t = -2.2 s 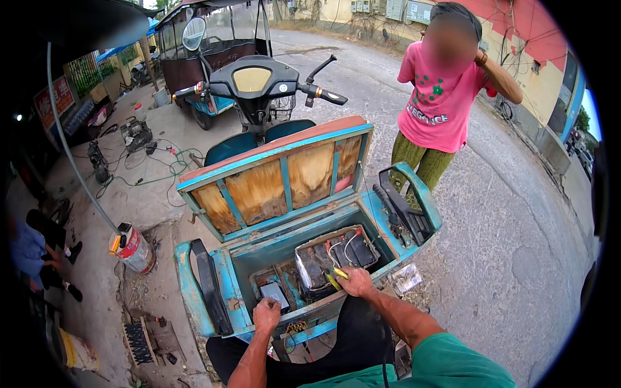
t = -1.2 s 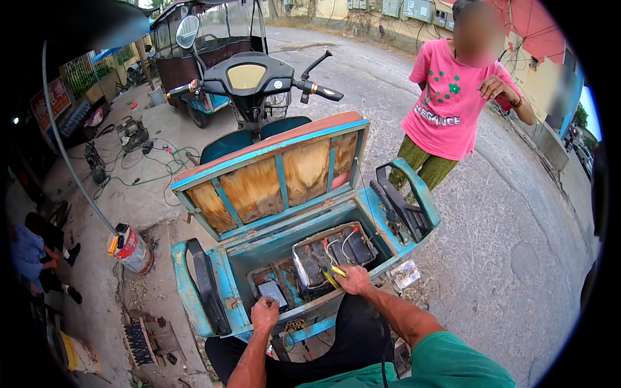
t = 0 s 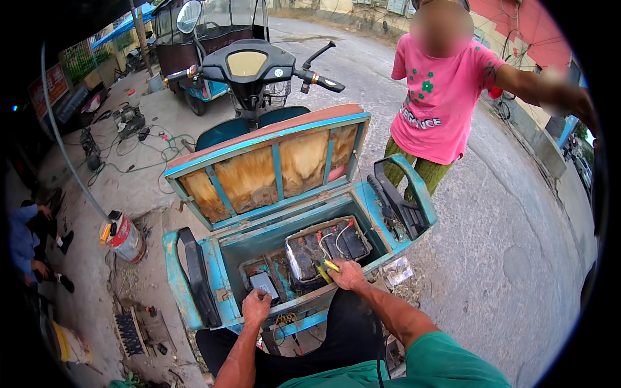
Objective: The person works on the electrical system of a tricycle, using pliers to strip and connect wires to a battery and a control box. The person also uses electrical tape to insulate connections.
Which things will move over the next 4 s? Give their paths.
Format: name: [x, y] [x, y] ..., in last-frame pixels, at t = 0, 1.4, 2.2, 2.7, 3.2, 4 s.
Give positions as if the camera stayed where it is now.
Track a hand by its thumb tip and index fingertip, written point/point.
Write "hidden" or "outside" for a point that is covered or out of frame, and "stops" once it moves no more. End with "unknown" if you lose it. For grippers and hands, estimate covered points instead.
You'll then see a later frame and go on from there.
yellow-handled pliers: [326, 267] [326, 270] [303, 275] [303, 274] hidden hidden
left hand: [269, 296]/[265, 295] [263, 298]/[260, 299] [262, 296]/[259, 299] [297, 277]/[284, 256] [328, 231]/[328, 196] [325, 244]/[292, 186]
right hand: [328, 270]/[333, 266] [330, 272]/[334, 268] [311, 281]/[316, 277] stops

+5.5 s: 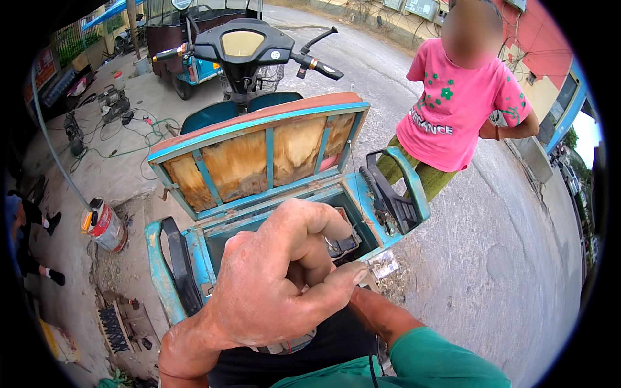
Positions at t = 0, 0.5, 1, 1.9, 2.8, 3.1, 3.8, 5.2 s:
left hand: [346, 273]/[329, 240] [346, 276]/[335, 247] [361, 259]/[339, 203] [361, 240]/[345, 207] [383, 280]/[383, 235] [387, 276]/[387, 239] [405, 327]/[426, 289] [268, 326]/[256, 308]

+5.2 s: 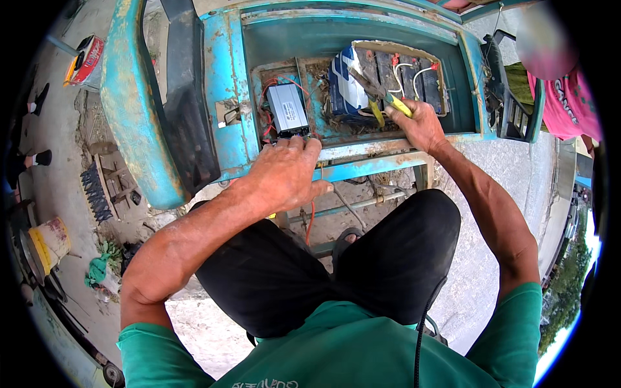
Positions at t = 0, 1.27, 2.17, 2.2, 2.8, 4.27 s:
yellow-handled pliers: [384, 100] [387, 97] [386, 96] [387, 98] [395, 99] [367, 121]
left hand: [325, 187]/[308, 150] [332, 174]/[309, 151] [337, 146]/[306, 143] [337, 149]/[306, 146] [337, 169]/[309, 156] [322, 144]/[303, 148]
right hand: [388, 110]/[397, 115] [392, 109]/[398, 113] [392, 109]/[405, 117] [392, 110]/[402, 115] [395, 108]/[405, 118] [390, 139]/[373, 134]

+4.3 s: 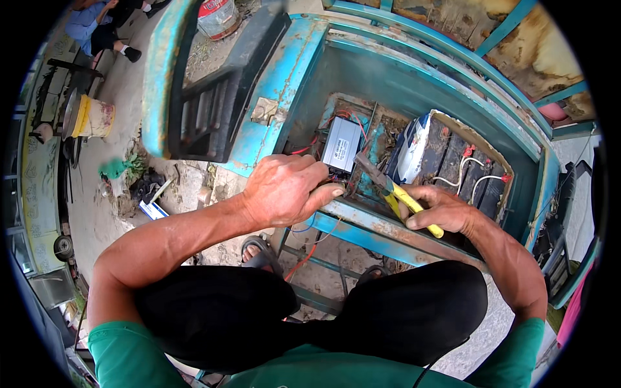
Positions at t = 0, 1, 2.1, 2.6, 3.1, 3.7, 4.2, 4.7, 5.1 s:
yellow-handled pliers: [398, 196] [380, 203] [378, 203] [378, 203] [382, 201] [378, 201] [379, 203] [378, 199] [406, 201]
left hand: [333, 190]/[315, 183] [326, 214]/[322, 189] [325, 211]/[322, 189] [322, 210]/[320, 190] [321, 210]/[318, 190] [320, 209]/[318, 189] [320, 209]/[319, 189] [321, 207]/[319, 188] [327, 202]/[320, 185]
right hand: [409, 226]/[398, 212] [388, 221]/[384, 219] [381, 216]/[384, 207] [382, 217]/[384, 208] [389, 218]/[380, 193] [384, 215]/[377, 193] [384, 216]/[383, 205] [381, 214]/[376, 190] [418, 221]/[403, 196]

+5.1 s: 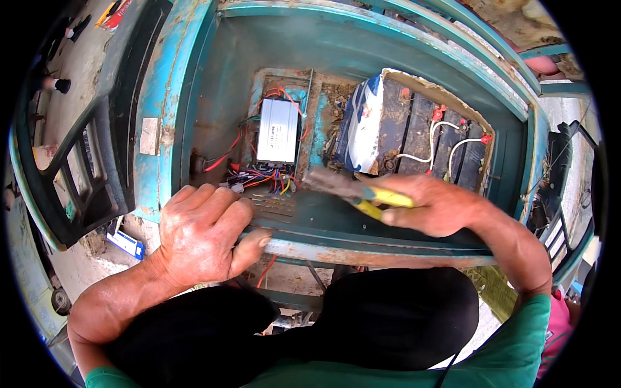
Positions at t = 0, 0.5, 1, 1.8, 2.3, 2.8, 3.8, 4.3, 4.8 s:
yellow-handled pliers: [367, 195] [463, 135] [450, 146] [450, 146] [450, 146] [450, 146] [450, 146] [450, 146] hidden
left hand: [257, 232]/[244, 212] [257, 232]/[242, 215] [260, 231]/[246, 213] [260, 235]/[247, 214] [260, 235]/[249, 214] [278, 230]/[245, 223] [283, 222]/[263, 206] [236, 306]/[224, 278] [190, 249]/[189, 247]
right hand: [386, 220]/[361, 189] [476, 155]/[468, 127] [323, 183]/[319, 173] [291, 173]/[293, 180] [291, 177]/[288, 173] [300, 173]/[300, 174] [291, 167]/[288, 167] [312, 162]/[308, 157] [277, 192]/[295, 189]

